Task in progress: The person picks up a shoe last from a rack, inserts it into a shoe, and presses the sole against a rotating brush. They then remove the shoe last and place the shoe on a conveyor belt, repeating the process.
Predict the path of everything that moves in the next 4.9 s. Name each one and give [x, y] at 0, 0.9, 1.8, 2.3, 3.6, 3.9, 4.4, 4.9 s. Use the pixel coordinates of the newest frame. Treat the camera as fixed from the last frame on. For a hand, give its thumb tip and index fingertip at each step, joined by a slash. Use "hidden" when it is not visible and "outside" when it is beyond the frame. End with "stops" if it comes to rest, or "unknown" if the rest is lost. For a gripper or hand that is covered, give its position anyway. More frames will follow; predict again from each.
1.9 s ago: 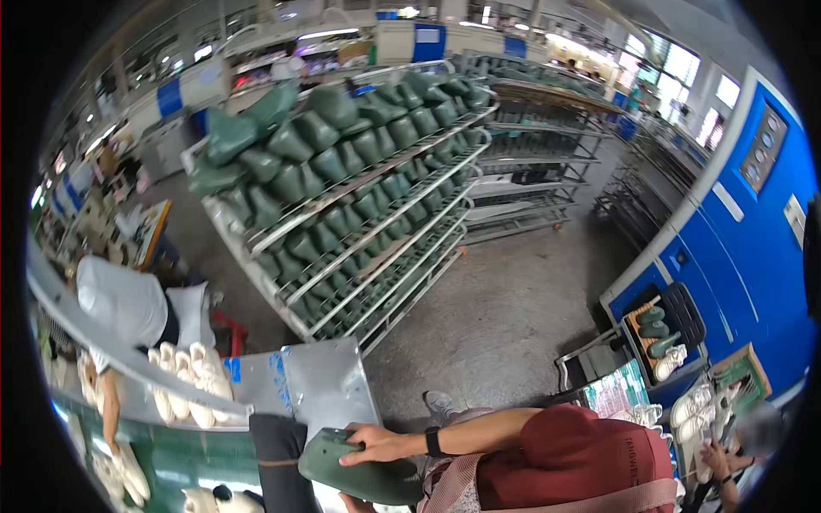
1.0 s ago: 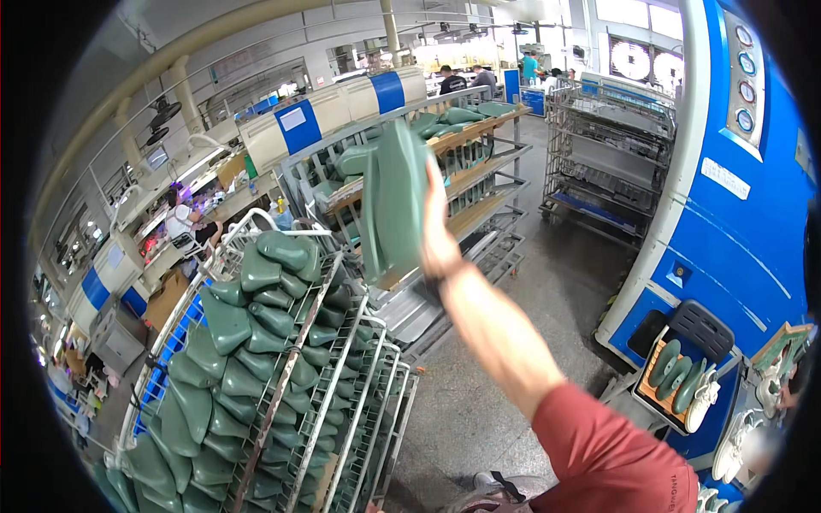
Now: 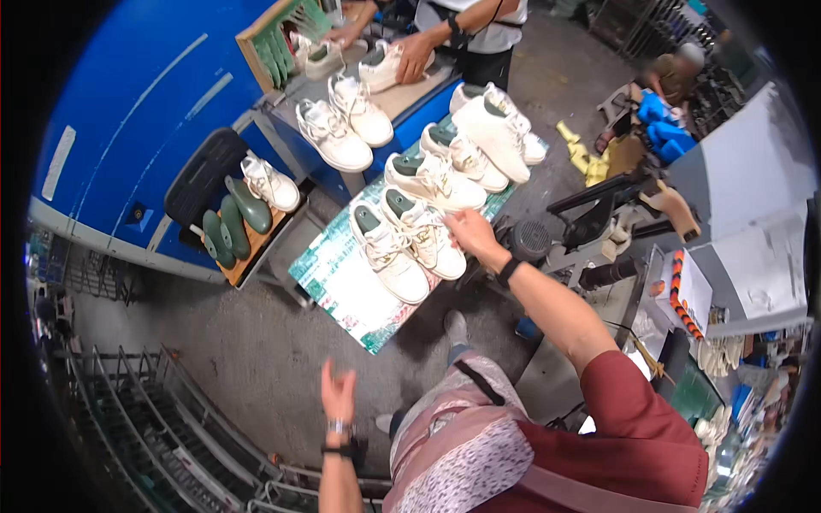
white sneaker: [389, 255] [532, 311] [650, 302] [638, 300] [664, 303] [640, 308] [591, 376] [631, 334]
white sneaker: [426, 233] [599, 330] [644, 401] stops
green shoe last: [367, 221] [539, 285] hidden hidden hidden hidden [661, 299] [668, 399]
green shoe last: [399, 203] [616, 327] [655, 393] stops
left hand: [353, 375]/[330, 361] [516, 339]/[507, 340] [626, 284]/[628, 283] [601, 301]/[609, 306] [620, 304]/[626, 316] [619, 308]/[628, 318] [561, 375]/[560, 367] [605, 349]/[608, 314]
right hand: [444, 216]/[450, 225] [619, 357]/[619, 339] [671, 308]/[679, 287] [644, 304]/[674, 270] [694, 311]/[707, 300] [667, 231]/[672, 244] [659, 315]/[636, 309] [640, 421]/[659, 407]

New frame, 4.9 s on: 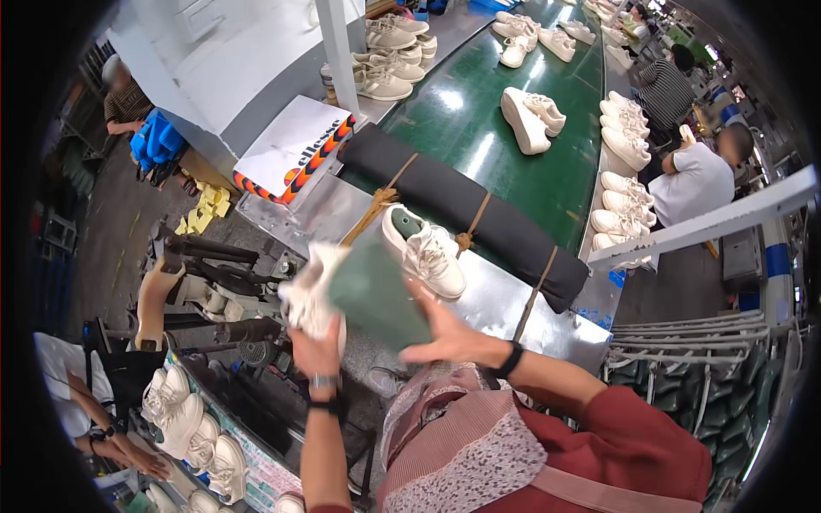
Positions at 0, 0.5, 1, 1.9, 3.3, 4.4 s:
white sneaker: [314, 292] [351, 234] [351, 234] [351, 234] [351, 234] [372, 217]
white sneaker: [426, 253] [422, 252] [321, 297] [231, 338] [316, 459] [384, 250]
green shoe last: [378, 292] [495, 284] [470, 294] [470, 294] [470, 294] [514, 308]
green shoe last: [407, 224] [392, 226] [279, 285] hidden [228, 370] [482, 283]
left hand: [336, 322]/[296, 319] [420, 248]/[410, 238] [301, 316]/[296, 311] [259, 344]/[262, 321] [311, 463]/[312, 443] [367, 233]/[350, 243]
right hand: [402, 357]/[404, 273] [507, 292]/[521, 265] [345, 297]/[335, 252] [237, 374]/[197, 320] [222, 357]/[223, 360] [460, 294]/[474, 283]

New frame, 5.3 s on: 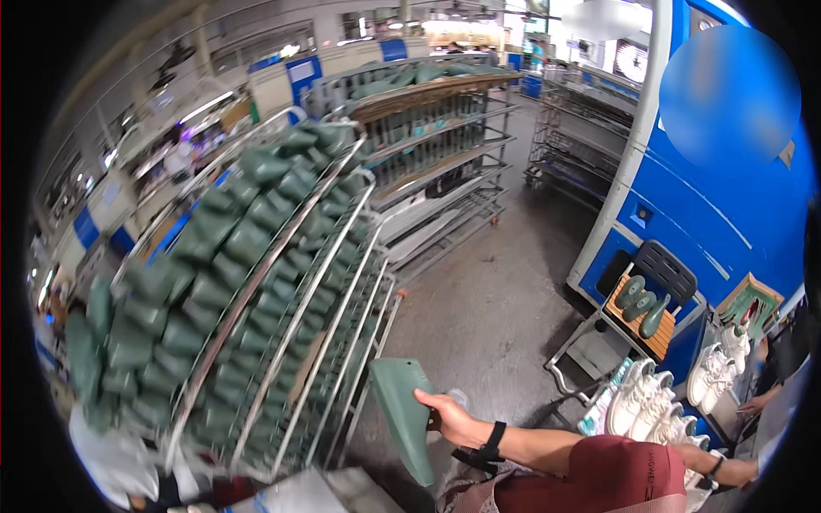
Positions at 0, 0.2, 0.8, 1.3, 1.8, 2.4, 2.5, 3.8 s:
green shoe last: [393, 417] [396, 293] hidden hidden hidden hidden hidden hidden
green shoe last: [407, 417] [419, 283] hidden hidden hidden hidden hidden hidden
white sneaker: [627, 400] [627, 400] [627, 400] [627, 400] [618, 400] [653, 442] [652, 455] outside
white sneaker: [652, 413] [652, 413] [652, 413] [652, 413] [643, 404] [643, 481] [639, 494] hidden
green shoe last: hidden hidden hidden [636, 379] [630, 373] [658, 439] [657, 452] hidden
green shoe last: hidden hidden hidden [658, 389] [652, 382] [652, 477] [648, 491] hidden
left hand: outside [392, 482]/[383, 481] [328, 437]/[320, 431] [486, 377]/[489, 369] [622, 402]/[625, 387] [632, 457]/[634, 454] [629, 466]/[631, 462] outside
right hand: [418, 391]/[406, 402] [439, 254]/[415, 261] [411, 290]/[414, 293] [626, 450]/[626, 451] [651, 389]/[640, 411] [635, 500]/[644, 497] outside/[637, 512] unknown

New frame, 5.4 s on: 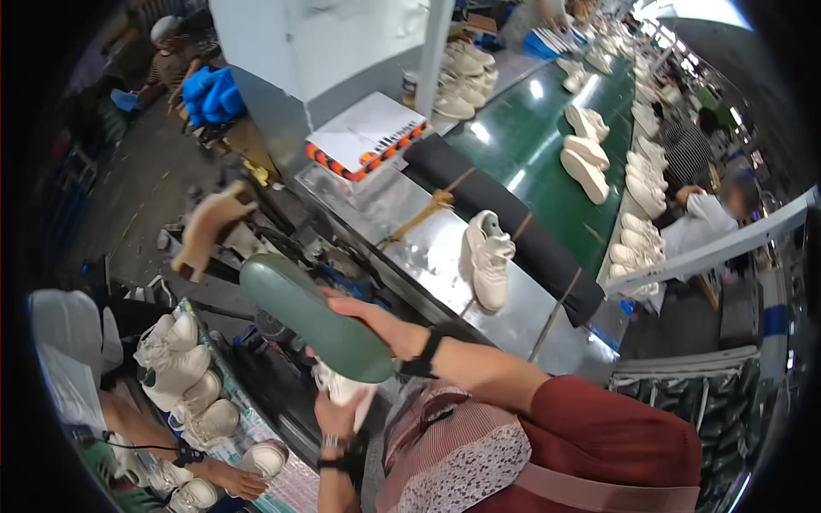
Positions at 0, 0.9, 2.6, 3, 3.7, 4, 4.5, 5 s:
white sneaker: [344, 389] [415, 239] [415, 239] [415, 239] [413, 244] [419, 230] [592, 195] [592, 195]
white sneaker: [489, 259] [498, 273] [305, 337] [367, 428] [465, 238] [467, 249] [616, 232] [616, 232]
green shoe last: [316, 318] [555, 303] [555, 303] [555, 303] [570, 309] [538, 320] [532, 324] [555, 416]
green shoe last: [489, 227] [469, 244] hidden [279, 313] [546, 324] [526, 302] [527, 305] [558, 393]
left hand: [364, 400]/[339, 391] [487, 281]/[480, 269] [317, 319]/[342, 290] [352, 445]/[351, 419] [465, 255]/[435, 235] [436, 267]/[418, 246] [551, 225]/[558, 200] [567, 373]/[556, 393]
right hand: [332, 295]/[306, 301] [529, 264]/[525, 252] [331, 320]/[315, 261] [280, 295]/[262, 316] [565, 324]/[587, 314] [524, 314]/[542, 296] [534, 297]/[540, 301] [580, 410]/[580, 419]

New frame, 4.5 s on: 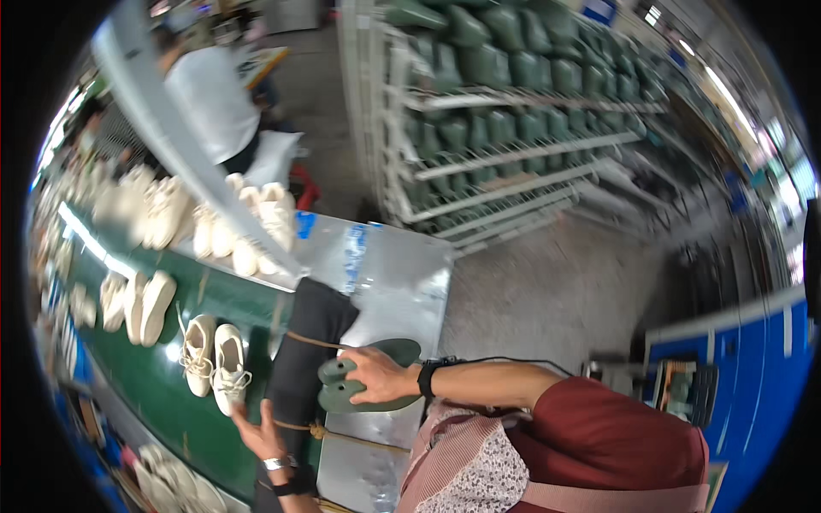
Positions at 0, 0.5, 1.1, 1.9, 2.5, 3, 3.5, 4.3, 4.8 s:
green shoe last: [372, 358] [472, 300] [585, 280] [538, 267] [550, 209] [550, 209] hidden hidden hidden
green shoe last: [363, 394] [457, 330] [582, 270] [526, 260] [513, 231] hidden hidden hidden hidden
white sneaker: hidden hidden hidden hidden hidden hidden [642, 460] [626, 486] [653, 469]
white sneaker: hidden hidden hidden hidden hidden hidden hidden [625, 498] [601, 503]
green shoe last: hidden hidden hidden hidden hidden hidden hidden [626, 474] [638, 457]
green shoe last: hidden hidden hidden hidden hidden hidden hidden [625, 493] [593, 508]
left hand: [264, 403]/[231, 399] [422, 316]/[444, 307] [572, 256]/[569, 269] [528, 258]/[526, 265] [516, 230]/[510, 231] [508, 239]/[499, 242] [561, 295]/[558, 295] [607, 477]/[620, 469] [633, 446]/[638, 443]
right hand: [354, 400]/[351, 381] [484, 329]/[485, 300] [597, 263]/[582, 265] [540, 271]/[526, 275] [538, 209]/[540, 206] [505, 215]/[522, 206] [604, 353]/[605, 357] [615, 501]/[608, 505] [585, 512]/outside

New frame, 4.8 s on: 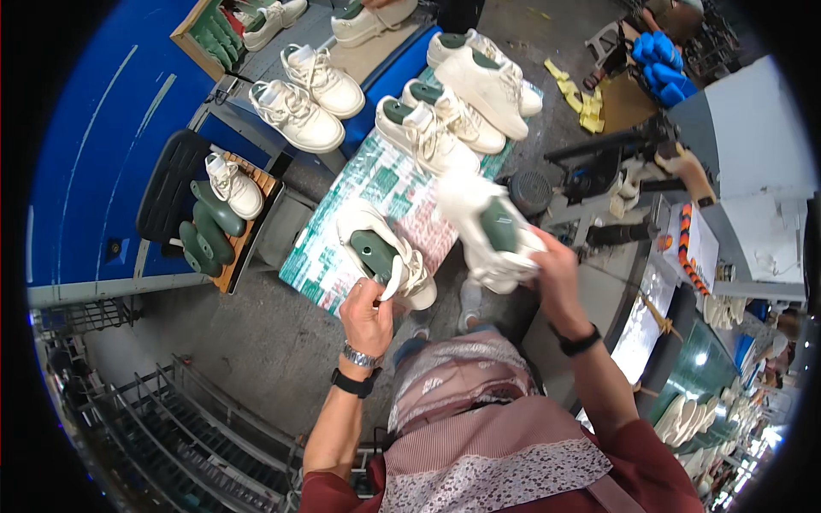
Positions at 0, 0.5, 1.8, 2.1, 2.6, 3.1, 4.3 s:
white sneaker: [386, 254] [594, 329] [667, 278] [667, 280] [666, 273] [657, 279] [643, 302]
white sneaker: [488, 231] [621, 376] [628, 374] stops
green shoe last: [373, 254] [565, 305] hidden hidden hidden hidden [710, 378]
green shoe last: [498, 226] [632, 363] hidden hidden hidden hidden [683, 391]
left hand: [384, 293]/[378, 297] [519, 344]/[512, 347] [614, 267]/[623, 273] [638, 266]/[651, 271] [620, 276]/[622, 276] [630, 269]/[644, 285] [605, 298]/[611, 272]
right hand: [534, 256]/[518, 227] [635, 385]/[632, 378] [655, 287]/[691, 255] [652, 285]/[688, 258] [646, 278]/[685, 269] [692, 224]/[684, 220] [657, 368]/[683, 363]

